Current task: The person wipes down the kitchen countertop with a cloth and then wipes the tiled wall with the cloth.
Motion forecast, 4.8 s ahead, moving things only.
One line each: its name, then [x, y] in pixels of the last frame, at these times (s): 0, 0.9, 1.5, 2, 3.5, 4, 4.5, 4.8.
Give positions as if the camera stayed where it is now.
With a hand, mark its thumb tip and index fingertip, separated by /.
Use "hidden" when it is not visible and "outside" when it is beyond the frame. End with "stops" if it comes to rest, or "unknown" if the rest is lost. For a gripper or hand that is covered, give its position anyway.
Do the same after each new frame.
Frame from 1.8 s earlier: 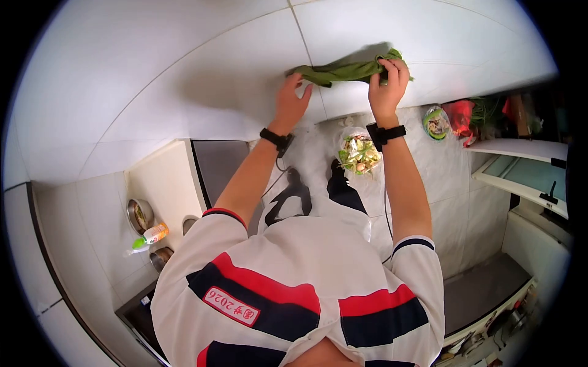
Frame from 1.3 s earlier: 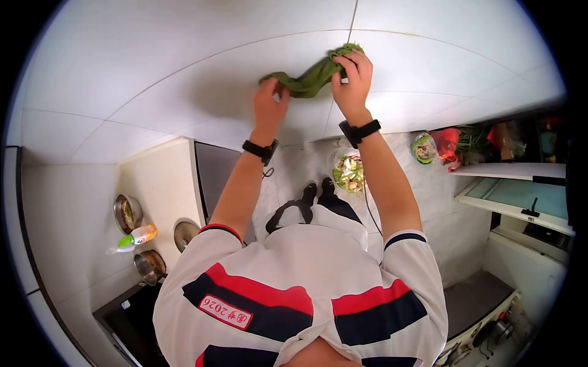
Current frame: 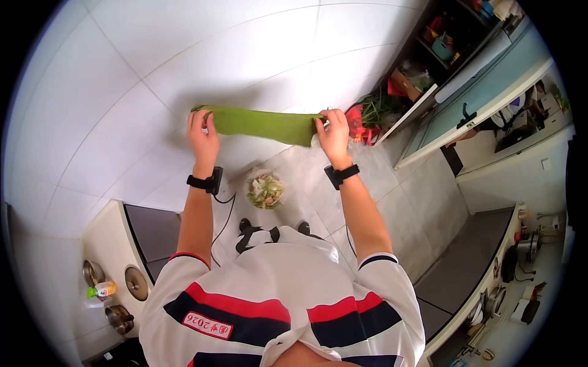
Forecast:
green cloth: [263, 125] [300, 69] [297, 36] [302, 29] [298, 12] [312, 12] [334, 5] [330, 17]
left hand: [210, 116]/[209, 112] [255, 61]/[254, 50] [267, 35]/[258, 23] [285, 27]/[275, 16] [273, 26]/[252, 15] [290, 17]/[275, 2] [316, 10]/outside [315, 20]/[307, 4]
right hand: [318, 121]/[322, 116] [352, 73]/[352, 71] [331, 41]/[336, 30] [321, 31]/[318, 17] [322, 7]/outside [318, 2]/outside outside [347, 15]/[361, 11]

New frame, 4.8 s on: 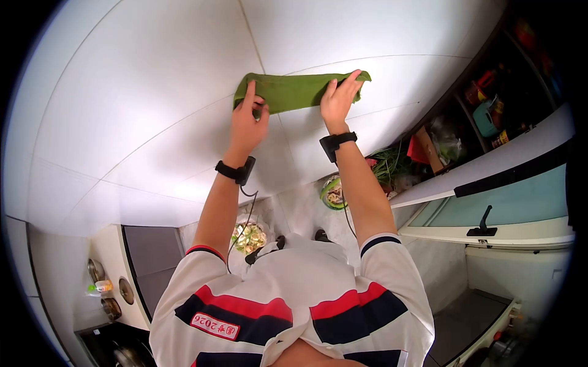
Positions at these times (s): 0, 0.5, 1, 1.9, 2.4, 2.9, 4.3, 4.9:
green cloth: [296, 92] [178, 150] [182, 130] [344, 65] [317, 61] [343, 66] [369, 80] [356, 74]
left hand: [265, 106]/[251, 80] [164, 162]/[145, 149] [165, 153]/[144, 140] [313, 84]/[299, 53] [289, 73]/[264, 47] [304, 72]/[285, 45] [341, 81]/[336, 56] [319, 80]/[311, 56]
right hand: [332, 80]/[360, 71] [184, 141]/[171, 122] [188, 111]/[190, 82] [374, 53]/[401, 47] [325, 42]/[347, 18] [364, 56]/[389, 41] [385, 69]/[408, 65] [375, 61]/[401, 57]

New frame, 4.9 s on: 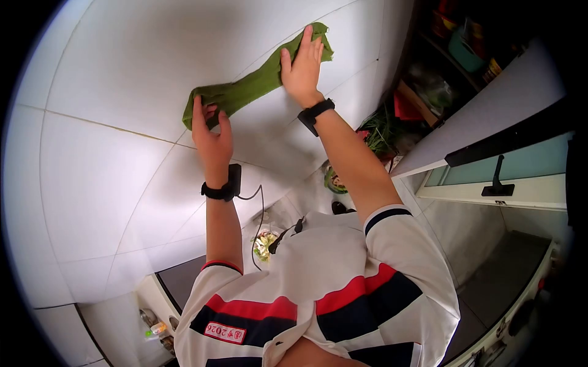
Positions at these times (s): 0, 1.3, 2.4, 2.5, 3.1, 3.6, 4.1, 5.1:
green cloth: [258, 83] [154, 118] [132, 127] [143, 107] [241, 55] [146, 163] [133, 192] [147, 187]
left hand: [219, 114]/[197, 97] [140, 164]/[111, 155] [140, 160]/[111, 159] [147, 147]/[116, 145] [213, 100]/[182, 77] [137, 187]/[114, 182] [140, 211]/[119, 207] [156, 200]/[133, 193]
right hand: [279, 51]/[310, 28] [180, 54]/[188, 34] [111, 86]/[86, 72] [129, 52]/[108, 28] [296, 10]/outside [138, 123]/[127, 95] [119, 164]/[106, 140] [127, 167]/[108, 155]

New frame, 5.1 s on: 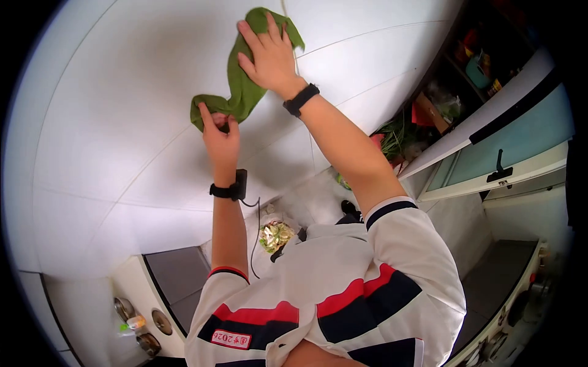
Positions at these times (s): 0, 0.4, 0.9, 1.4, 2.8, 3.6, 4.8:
green cloth: [243, 90] [316, 75] [281, 90] [225, 126] [361, 45] [370, 56] [356, 73]
left hand: [231, 118]/[201, 103] [295, 91]/[281, 67] [251, 115]/[238, 93] [207, 142]/[199, 135] [333, 64]/[325, 52] [340, 65]/[331, 43] [338, 80]/[334, 60]
right hand: [238, 55]/[236, 25] [335, 52]/[355, 34] [285, 58]/[299, 34] [217, 111]/[203, 100] [368, 23]/[387, 7] [398, 53]/[412, 44] [374, 71]/[386, 67]

